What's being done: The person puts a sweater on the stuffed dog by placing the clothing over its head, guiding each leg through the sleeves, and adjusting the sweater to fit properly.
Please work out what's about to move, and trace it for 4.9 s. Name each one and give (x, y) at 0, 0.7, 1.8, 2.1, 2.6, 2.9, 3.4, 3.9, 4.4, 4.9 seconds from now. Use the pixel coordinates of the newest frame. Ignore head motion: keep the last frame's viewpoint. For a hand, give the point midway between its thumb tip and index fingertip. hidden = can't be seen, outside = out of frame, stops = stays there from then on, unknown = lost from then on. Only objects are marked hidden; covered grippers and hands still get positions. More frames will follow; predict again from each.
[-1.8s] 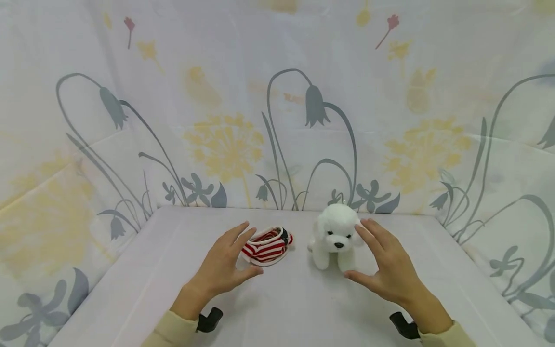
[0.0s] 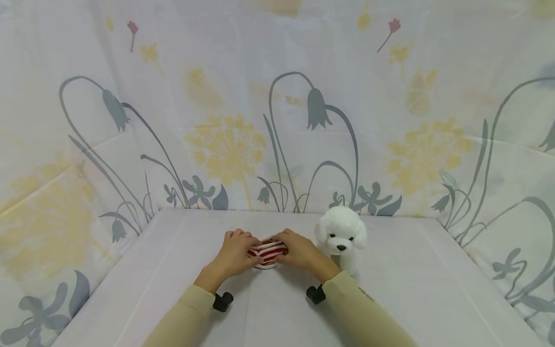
red and white striped sweater: (268, 254) (269, 264) (335, 214) (345, 209) (346, 211) (344, 208) (344, 211) (344, 217) (345, 221) (344, 229)
left hand: (264, 251) (265, 257) (324, 210) (336, 204) (338, 208) (340, 220) (336, 221) (333, 225) (343, 236) (343, 238)
right hand: (275, 248) (284, 259) (351, 210) (362, 204) (360, 207) (357, 219) (357, 230) (360, 231) (355, 235) (359, 245)

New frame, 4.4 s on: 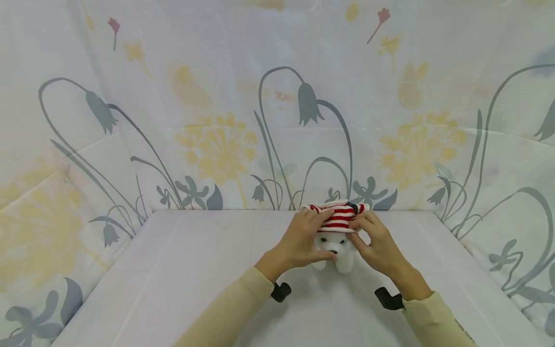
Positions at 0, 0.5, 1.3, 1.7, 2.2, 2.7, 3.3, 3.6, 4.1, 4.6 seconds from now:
red and white striped sweater: (338, 218) (338, 226) (341, 227) (341, 230) (337, 234) (335, 234) (335, 234) (335, 234) (330, 239) (329, 238)
white stuffed dog: (335, 244) (334, 240) (336, 239) (336, 238) (334, 236) (331, 236) stops
left hand: (337, 234) (337, 235) (340, 228) (338, 231) (333, 236) (330, 216) (336, 214) (334, 214) stops
right hand: (349, 232) (353, 242) (344, 228) (347, 235) (342, 239) (340, 237) (343, 236) (345, 237) (343, 246) (339, 247)

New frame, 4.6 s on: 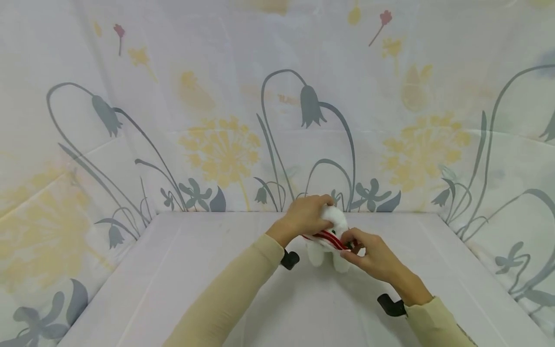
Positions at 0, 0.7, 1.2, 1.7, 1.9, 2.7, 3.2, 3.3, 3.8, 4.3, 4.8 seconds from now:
red and white striped sweater: (331, 240) (329, 241) (330, 244) (328, 242) (331, 244) (329, 234) (327, 237) (327, 238) (325, 240) (322, 252) (316, 256)
white stuffed dog: (330, 237) (332, 237) (333, 236) (333, 234) (335, 233) (336, 231) (335, 232) (335, 232) (333, 233) (331, 238) (316, 240)
left hand: (334, 214) (336, 213) (340, 214) (340, 213) (335, 214) (325, 222) (324, 220) (324, 222) (322, 226) (313, 240) (312, 237)
right hand: (342, 249) (341, 251) (339, 249) (339, 246) (345, 231) (340, 209) (337, 215) (336, 215) (335, 219) (336, 214) (318, 219)

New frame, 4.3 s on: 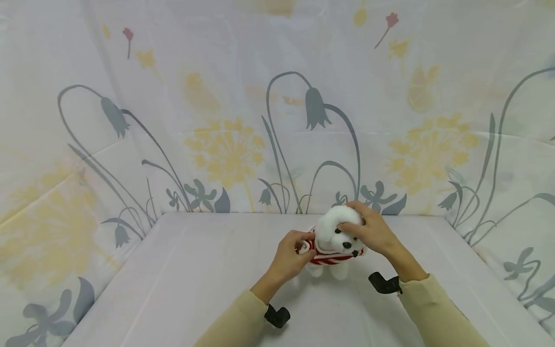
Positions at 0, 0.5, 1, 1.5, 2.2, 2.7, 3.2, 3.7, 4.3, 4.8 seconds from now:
red and white striped sweater: (326, 254) (320, 258) (312, 257) (311, 249) (328, 238) (333, 229) (340, 220) (334, 223) (317, 240) (319, 245)
white stuffed dog: (335, 240) (320, 242) (315, 241) (321, 240) (336, 232) (344, 230) (351, 227) (348, 226) (325, 261) (326, 263)
left hand: (317, 243) (316, 239) (306, 238) (300, 245) (324, 242) (329, 232) (338, 234) (334, 233) (319, 245) (326, 251)
right hand: (341, 216) (322, 221) (318, 232) (325, 228) (346, 217) (342, 229) (343, 231) (336, 236) (322, 249) (325, 251)

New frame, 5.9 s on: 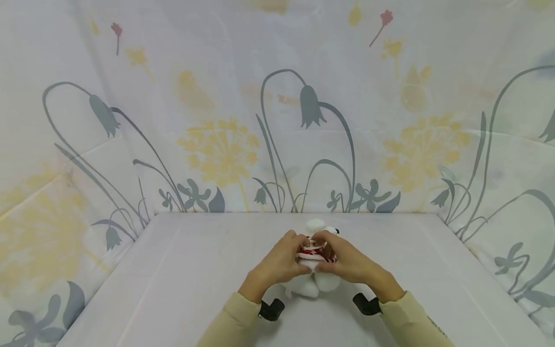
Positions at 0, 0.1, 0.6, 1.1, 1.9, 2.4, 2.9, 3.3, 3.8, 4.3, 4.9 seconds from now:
red and white striped sweater: (313, 253) (314, 252) (313, 253) (313, 251) (310, 246) (313, 252) (313, 256) (316, 255) (319, 258) (313, 258) (305, 241)
white stuffed dog: (313, 261) (314, 261) (312, 261) (313, 262) (311, 266) (310, 265) (310, 265) (312, 266) (316, 264) (313, 262) (303, 254)
left hand: (312, 259) (312, 258) (308, 259) (310, 254) (304, 244) (307, 243) (309, 248) (309, 250) (304, 262) (312, 243) (293, 232)
right hand: (314, 254) (316, 254) (316, 258) (318, 253) (316, 246) (319, 241) (316, 245) (322, 243) (325, 236) (312, 244) (321, 236)

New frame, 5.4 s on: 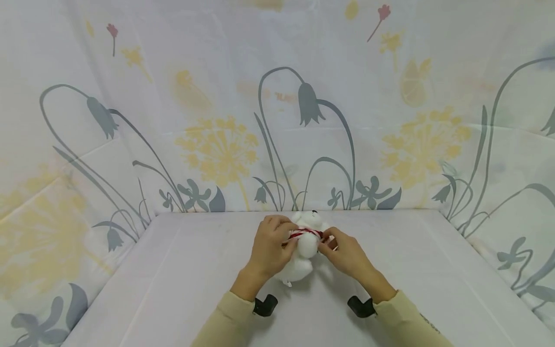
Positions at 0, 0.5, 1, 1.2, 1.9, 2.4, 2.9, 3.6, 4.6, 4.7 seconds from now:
red and white striped sweater: (304, 233) (307, 231) (308, 232) (309, 232) (314, 235) (316, 236) (316, 239) (314, 243) stops
white stuffed dog: (302, 248) (301, 245) (299, 246) (298, 245) (302, 251) (317, 253) stops
left hand: (298, 232) (309, 241) (310, 242) (309, 242) (315, 245) (313, 245) (315, 246) (315, 234) (316, 241) (316, 243)

